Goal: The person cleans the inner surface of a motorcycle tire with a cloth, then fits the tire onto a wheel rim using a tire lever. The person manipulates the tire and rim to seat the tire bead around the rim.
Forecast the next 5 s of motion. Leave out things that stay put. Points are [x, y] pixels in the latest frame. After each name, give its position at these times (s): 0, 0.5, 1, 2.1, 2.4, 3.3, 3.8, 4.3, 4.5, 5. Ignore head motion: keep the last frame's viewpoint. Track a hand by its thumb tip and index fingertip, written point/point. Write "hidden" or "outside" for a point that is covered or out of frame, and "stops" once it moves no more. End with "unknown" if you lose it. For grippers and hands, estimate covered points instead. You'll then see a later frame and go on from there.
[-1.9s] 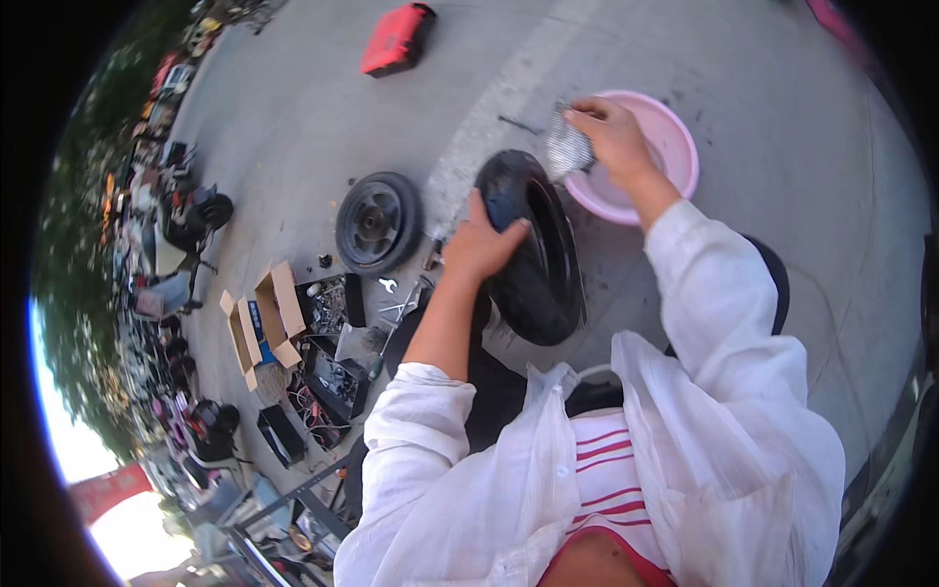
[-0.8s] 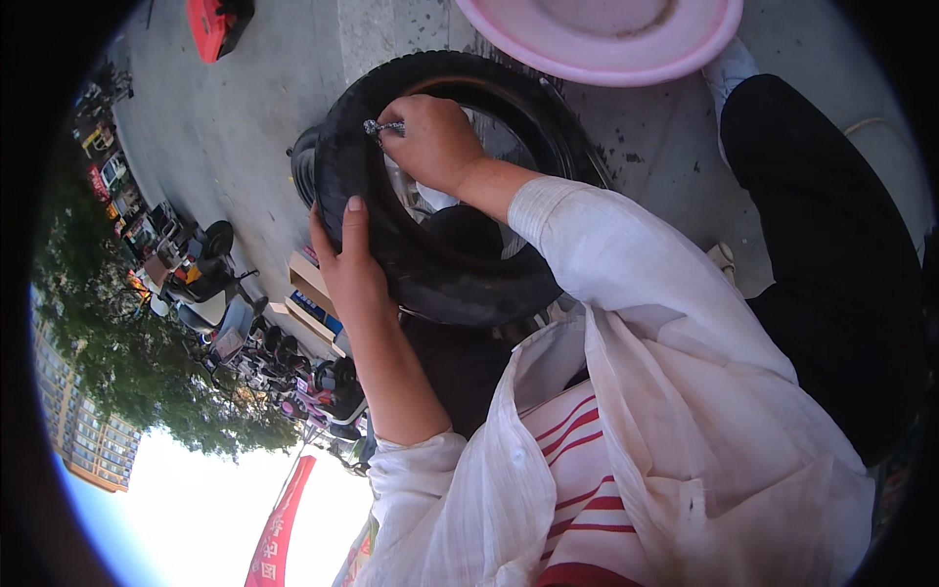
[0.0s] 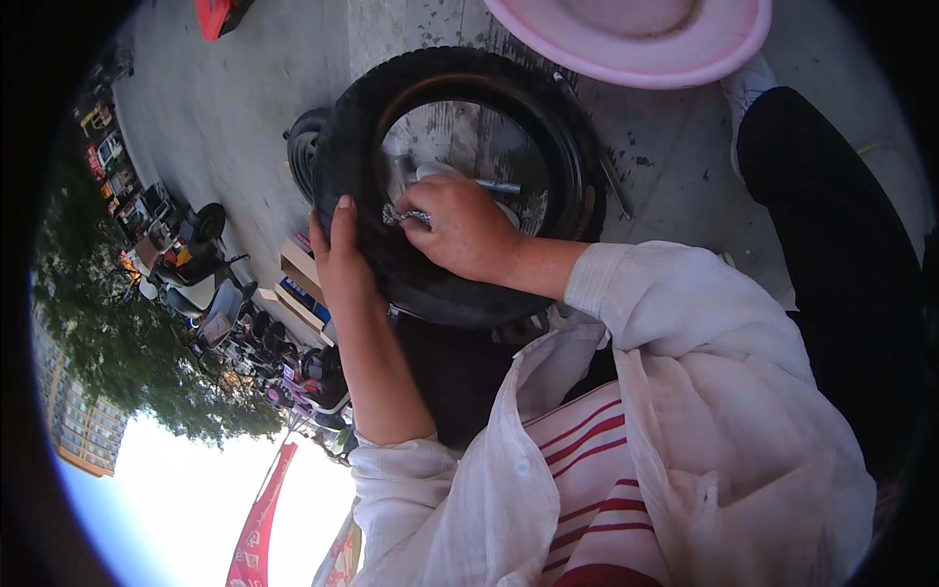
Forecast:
black motorcycle tire: [437, 293] [438, 290] [439, 288] [436, 281] stops
silver mesh cleaning cloth: [403, 216] [400, 208] [400, 207] [394, 189] [389, 158] [613, 12] [444, 115] [382, 142] [390, 111] [394, 134]
left hand: [344, 199]/[327, 196] [343, 193]/[327, 189] [344, 191]/[327, 186] [343, 182]/[325, 175] [348, 188]/[325, 181] [352, 178]/[324, 173] [339, 173]/[325, 169] stops
right hand: [411, 223]/[410, 212] [406, 215]/[403, 204] [405, 213]/[402, 205] [397, 192]/[395, 183] [390, 165]/[391, 156] [636, 2]/outside [424, 129]/[429, 112] [380, 143]/[381, 135] [389, 109]/[394, 104] [387, 142]/[395, 129]

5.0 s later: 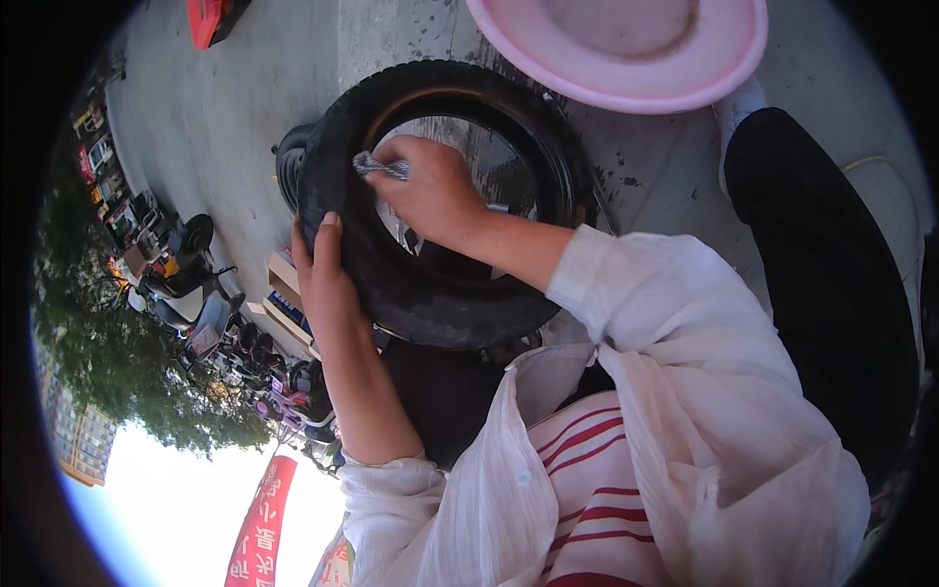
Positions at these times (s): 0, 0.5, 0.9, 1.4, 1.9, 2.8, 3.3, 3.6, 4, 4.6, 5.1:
silver mesh cleaning cloth: [380, 166] [374, 213] [388, 237] [384, 237] [391, 235] [451, 270] [371, 207] [367, 115] [415, 234] [403, 239] [440, 148]
left hand: [331, 212]/[313, 204] [331, 224]/[313, 214] [325, 225]/[319, 212] [326, 228]/[317, 217] [325, 225]/[316, 212] [315, 215]/[325, 210] [324, 224]/[315, 213] [330, 229]/[328, 216] [318, 230]/[332, 221] [317, 224]/[332, 215] [323, 224]/[327, 216]
right hand: [373, 175]/[381, 160] [374, 216]/[374, 207] [385, 240]/[381, 229] [382, 244]/[381, 235] [383, 237]/[380, 225] [455, 280]/[445, 268] [365, 212]/[368, 203] [362, 122]/[367, 118] [420, 237]/[413, 224] [418, 235]/[366, 228] [435, 167]/[418, 142]

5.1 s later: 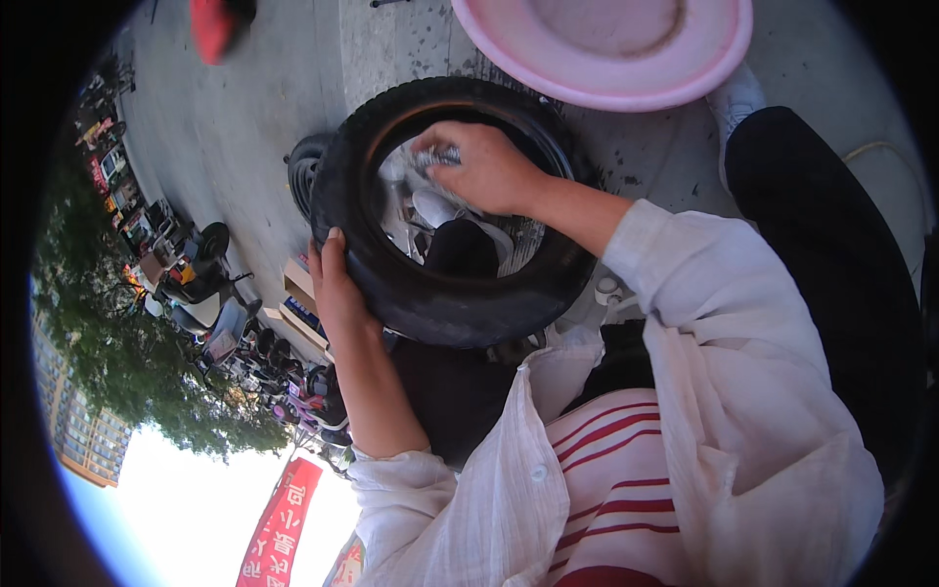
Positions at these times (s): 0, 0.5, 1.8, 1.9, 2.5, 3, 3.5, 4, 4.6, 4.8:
silver mesh cleaning cloth: [437, 157] [399, 198] [362, 171] [380, 225] [366, 117] [391, 241] [371, 216] [376, 107] [367, 130] [401, 89]
left hand: [330, 232]/[335, 224] [368, 281]/[336, 264] [337, 243]/[311, 236] stops
right hand: [433, 175]/[417, 152] [376, 180]/[373, 174] [358, 177]/[359, 166] [378, 231]/[373, 220] [367, 119]/[370, 114] [389, 247]/[383, 236] [370, 225]/[364, 216] [377, 108]/[380, 104] [371, 122]/[372, 116] [401, 93]/[409, 89]

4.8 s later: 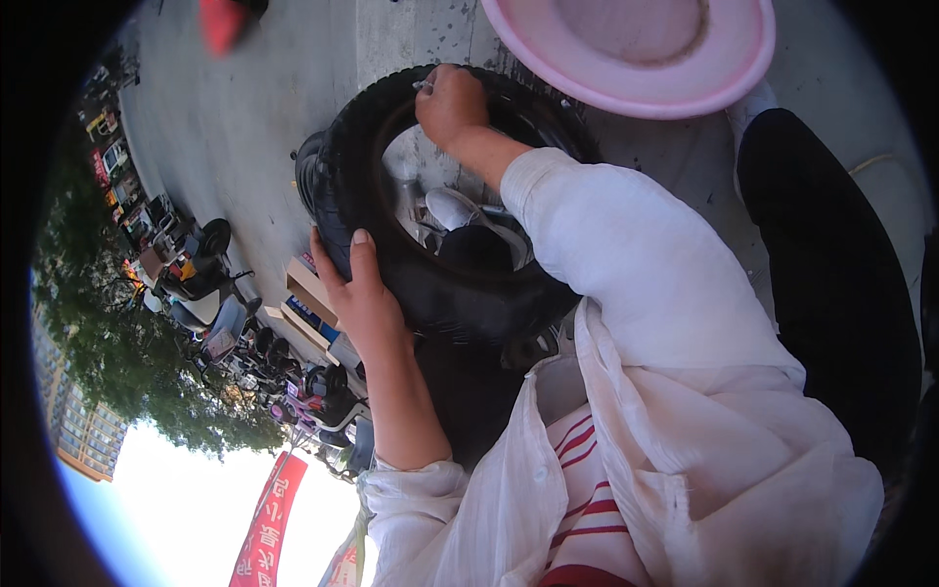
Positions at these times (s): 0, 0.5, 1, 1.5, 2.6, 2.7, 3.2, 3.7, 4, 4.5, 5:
silver mesh cleaning cloth: [424, 85] [393, 114] [441, 88] [429, 246] [661, 23] [651, 31] outside [392, 125] [420, 91] [425, 101] [488, 80]
left hand: [356, 232]/[326, 225] [359, 232]/[326, 228] [357, 236]/[329, 230] [351, 236]/[330, 230] [351, 218]/[320, 212] [350, 213]/[319, 208] [351, 212]/[318, 206] [358, 218]/[322, 211] [356, 223]/[321, 218] [358, 219]/[323, 212] [367, 221]/[322, 211]
right hand: [424, 89]/[431, 85] [394, 113]/[399, 106] [436, 91]/[441, 87] [431, 255]/[419, 247] [593, 22]/[595, 11] [586, 23]/[589, 11] [597, 10]/[596, 8] [402, 132]/[396, 118] [436, 96]/[426, 90] [438, 104]/[432, 101] [488, 78]/[491, 76]

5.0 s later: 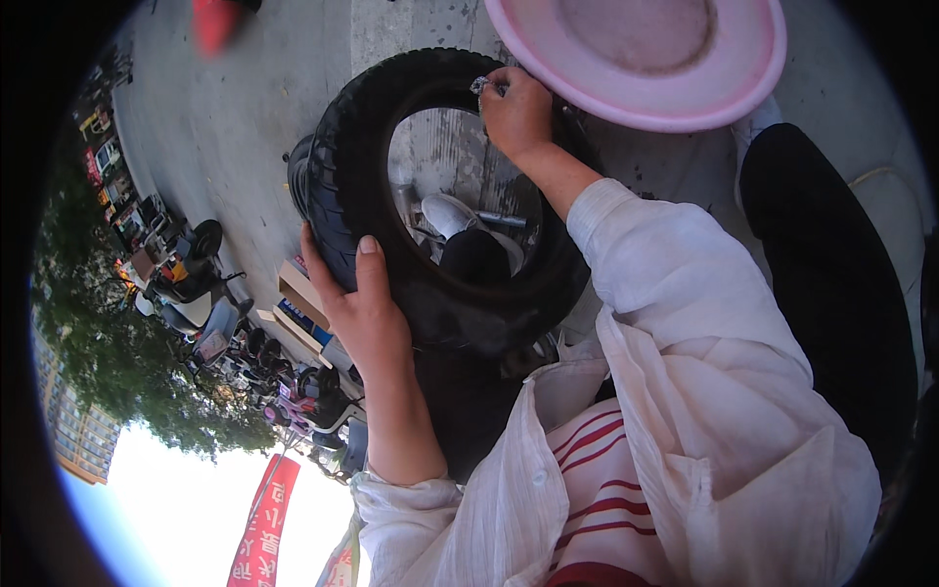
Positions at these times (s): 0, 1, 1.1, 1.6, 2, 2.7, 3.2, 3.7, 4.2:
black motorcycle tire: [455, 316] [445, 322] [445, 322] [442, 322] [443, 315] [439, 316] [437, 310] [437, 313] [436, 323]
silver mesh cleaning cloth: [486, 87] [428, 265] [427, 266] [410, 253] [389, 236] [383, 230] [362, 206] [372, 225] [400, 261]
left hand: [363, 239]/[315, 226] [346, 241]/[318, 230] [345, 240]/[318, 229] [343, 244]/[319, 234] [342, 244]/[318, 233] stops
right hand: [486, 84]/[489, 82] [431, 272]/[420, 265] [433, 274]/[422, 265] [407, 256]/[400, 247] [395, 249]/[391, 239] [389, 239]/[385, 231] [375, 219]/[371, 211] [384, 236]/[380, 230] [400, 262]/[396, 254]

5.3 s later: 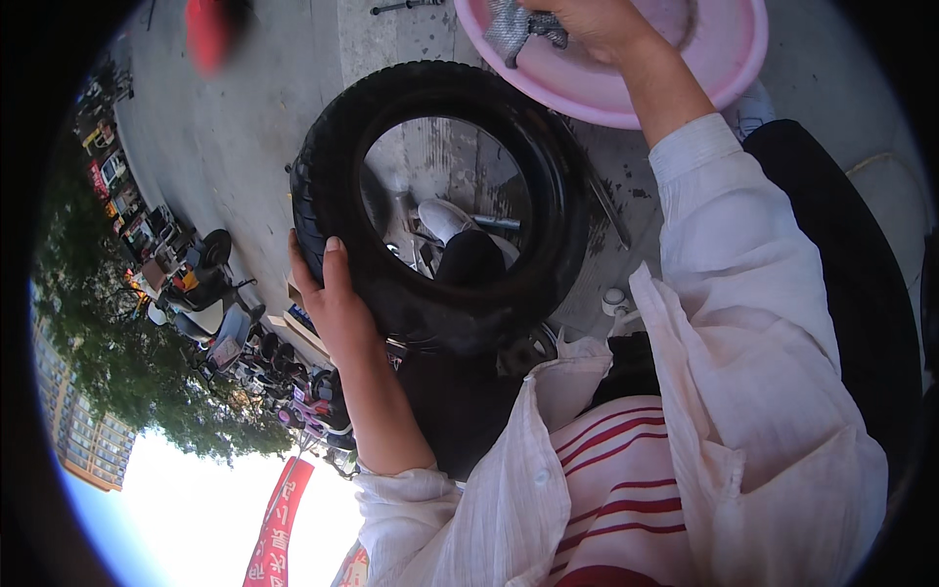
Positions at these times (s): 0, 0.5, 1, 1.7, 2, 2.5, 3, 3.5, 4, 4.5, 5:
silver mesh cleaning cloth: [514, 26] [391, 243] [382, 153] [375, 226] [366, 197] [374, 229] [364, 205] [360, 157] [367, 187] [378, 219] [372, 238]
left hand: [329, 241]/[302, 229] [332, 245]/[303, 230] [339, 247]/[305, 232] [338, 255]/[311, 244] [341, 257]/[317, 247] [338, 257]/[312, 244] [341, 252]/[312, 242] [341, 251]/[313, 242] [346, 255]/[314, 247] [339, 252]/[312, 237] [331, 251]/[306, 238]
right hand: [511, 20]/[501, 15] [390, 247]/[384, 234] [371, 164]/[373, 148] [369, 219]/[364, 208] [366, 207]/[363, 196] [371, 221]/[363, 212] [366, 204]/[361, 191] [361, 174]/[360, 163] [367, 198]/[363, 188] [381, 226]/[374, 215] [377, 239]/[369, 228]

